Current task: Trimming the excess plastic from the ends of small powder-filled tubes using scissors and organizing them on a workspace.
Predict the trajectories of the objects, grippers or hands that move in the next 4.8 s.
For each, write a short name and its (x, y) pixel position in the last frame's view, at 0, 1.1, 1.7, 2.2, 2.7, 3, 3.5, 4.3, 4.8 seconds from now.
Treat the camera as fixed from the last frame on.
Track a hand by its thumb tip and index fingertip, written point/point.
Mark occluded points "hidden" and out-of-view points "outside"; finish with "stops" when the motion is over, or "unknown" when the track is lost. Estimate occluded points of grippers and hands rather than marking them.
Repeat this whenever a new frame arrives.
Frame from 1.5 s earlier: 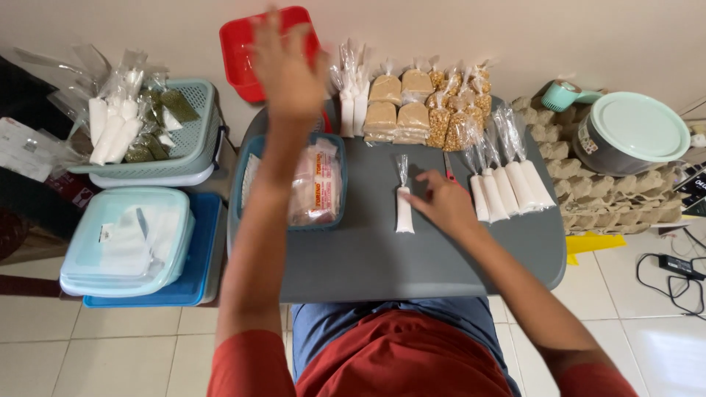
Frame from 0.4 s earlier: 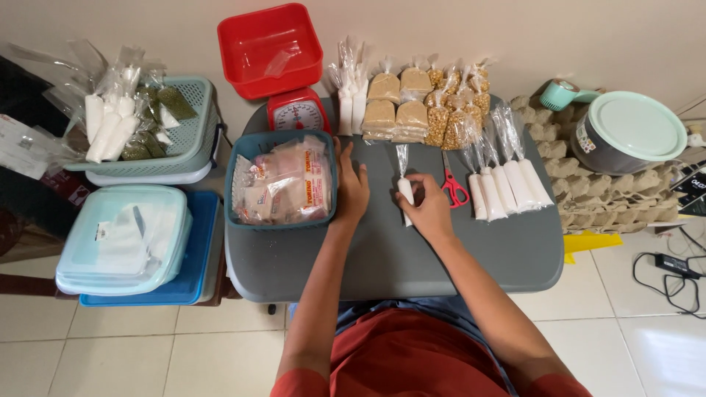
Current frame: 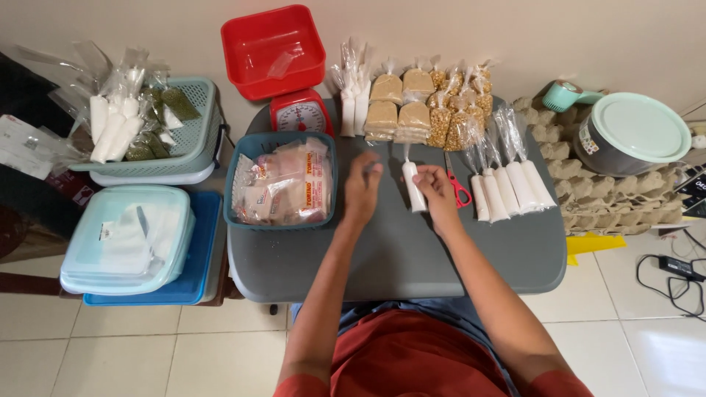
white powder tube: (414, 187) (397, 181) (402, 172) (402, 173) (405, 167) (390, 156) (362, 112) (360, 118) (359, 120)
left hand: (378, 164)/(373, 154) (395, 157)/(406, 154) (416, 171)/(411, 154) (418, 174)/(414, 159) (412, 172)/(398, 158) (396, 159)/(381, 150) (365, 123)/(354, 116) (362, 136)/(348, 122) (363, 138)/(351, 121)
right hand: (417, 177)/(420, 168) (387, 191)/(389, 185) (396, 191)/(397, 183) (392, 194)/(398, 187) (397, 188)/(401, 171) (398, 183)/(410, 159) (398, 183)/(408, 161) stops

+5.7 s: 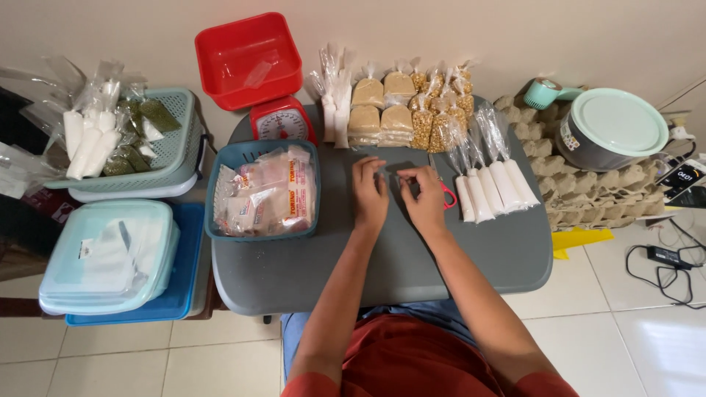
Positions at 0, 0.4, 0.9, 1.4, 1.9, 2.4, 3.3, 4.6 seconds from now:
white powder tube: (479, 197) (476, 191) (473, 184) (393, 173) (378, 177) (379, 176) (382, 179) (394, 210)
left hand: (380, 171)/(382, 160) (378, 173)/(381, 167) (382, 173)/(383, 168) (401, 175)/(391, 161) (384, 164)/(380, 159) (380, 163)/(383, 156) (380, 164)/(387, 152) (409, 182)/(409, 186)
right hand: (403, 180)/(399, 173) (451, 185)/(460, 167) (469, 188)/(475, 174) (411, 167)/(407, 155) (382, 194)/(388, 163) (382, 192)/(387, 174) (375, 198)/(383, 185) (414, 164)/(408, 166)

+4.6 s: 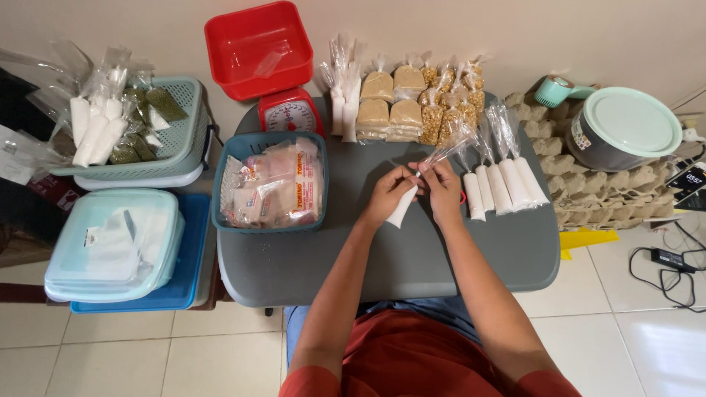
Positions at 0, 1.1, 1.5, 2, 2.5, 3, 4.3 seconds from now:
white powder tube: (403, 206) (404, 217) (406, 216) (404, 202) (389, 174) stops
left hand: (418, 178)/(418, 182) (426, 193)/(424, 197) (430, 193)/(426, 197) (410, 177)/(414, 176) (377, 154)/(378, 153) (391, 157)/(397, 153) (382, 154)/(386, 143)
right hand: (424, 160)/(418, 162) (459, 150)/(442, 152) (466, 148)/(451, 154) (453, 149)/(436, 142) (385, 190)/(388, 177) (387, 189)/(388, 178) (385, 196)/(391, 182)

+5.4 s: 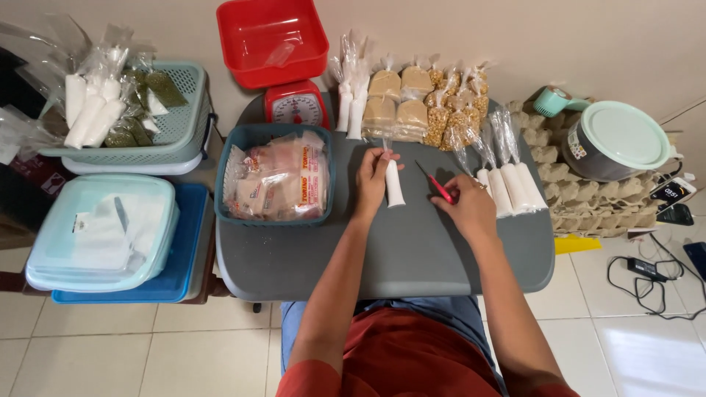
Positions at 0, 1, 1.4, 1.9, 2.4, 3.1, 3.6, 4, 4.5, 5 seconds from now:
white powder tube: (394, 183) (398, 193) (403, 198) (406, 200) (406, 200) (401, 203) (403, 204) stops
red-handled scissors: (438, 186) (448, 169) (439, 148) (460, 102) (440, 96) (461, 157) (442, 157) stops
clear plastic offcut: hidden hidden hidden hidden hidden hidden hidden (411, 134) (406, 135) (396, 133)
left hand: (386, 154)/(389, 152) (403, 163)/(395, 157) (409, 169)/(400, 164) (417, 171)/(407, 166) (413, 169)/(404, 165) (395, 168)/(406, 147) (397, 168)/(404, 142) (398, 168)/(400, 139) (398, 168)/(408, 143) (388, 163)/(388, 135)
right hand: (433, 204)/(448, 192) (451, 187)/(449, 178) (411, 158)/(425, 147) (426, 115)/(443, 108) (415, 114)/(428, 103) (469, 166)/(463, 158) (450, 167)/(447, 160) (451, 162)/(448, 156) (451, 163)/(451, 161) (449, 167)/(446, 162)

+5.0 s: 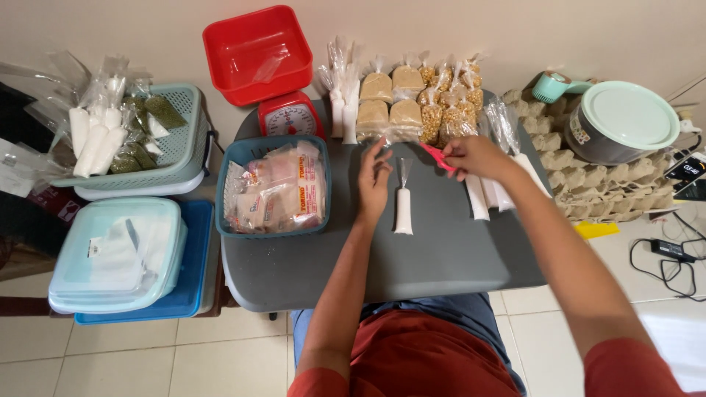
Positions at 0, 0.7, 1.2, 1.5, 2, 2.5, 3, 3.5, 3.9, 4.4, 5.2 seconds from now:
white powder tube: (403, 211) (403, 211) (403, 211) (403, 211) (403, 211) (405, 210) (407, 187) (412, 192) (409, 191) (410, 187) (410, 194)
red-handled scissors: (435, 153) (431, 169) (428, 175) stops
clear plastic offcut: (392, 135) (390, 142) outside (271, 26) (261, 69) stops
left hand: (384, 166)/(382, 139) (394, 153)/(393, 144) (295, 43)/(282, 9) (270, 44)/(261, 41) (408, 159)/(390, 137) (410, 203)/(393, 193) (413, 189)/(398, 176) (420, 187)/(409, 184) (416, 178)/(407, 173) (407, 169)/(406, 166) (406, 174)/(406, 171)
right hand: (446, 165)/(443, 160) (436, 183)/(444, 178) (438, 185)/(442, 185) (441, 184)/(445, 184) (440, 184)/(445, 182) (439, 184)/(444, 182) (402, 208)/(414, 179) (403, 207)/(413, 193) (401, 209)/(409, 194) (404, 201)/(407, 175) (405, 207)/(409, 185)

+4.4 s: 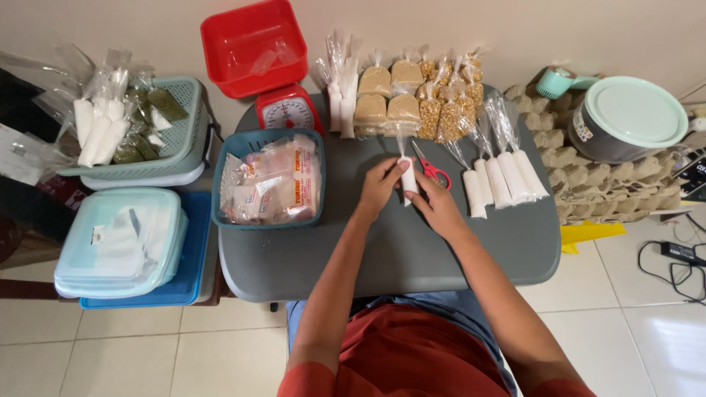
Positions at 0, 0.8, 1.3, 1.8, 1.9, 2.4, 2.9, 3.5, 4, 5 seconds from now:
white powder tube: (408, 180) (408, 187) (406, 190) (406, 183) (404, 183) (410, 182) (358, 139) (333, 117) stops
left hand: (407, 162)/(406, 160) (406, 168)/(406, 165) (393, 165)/(398, 173) (392, 162)/(404, 159) (390, 161)/(404, 159) (401, 165)/(400, 154) (368, 127)/(357, 114) (336, 119)/(323, 95) stops

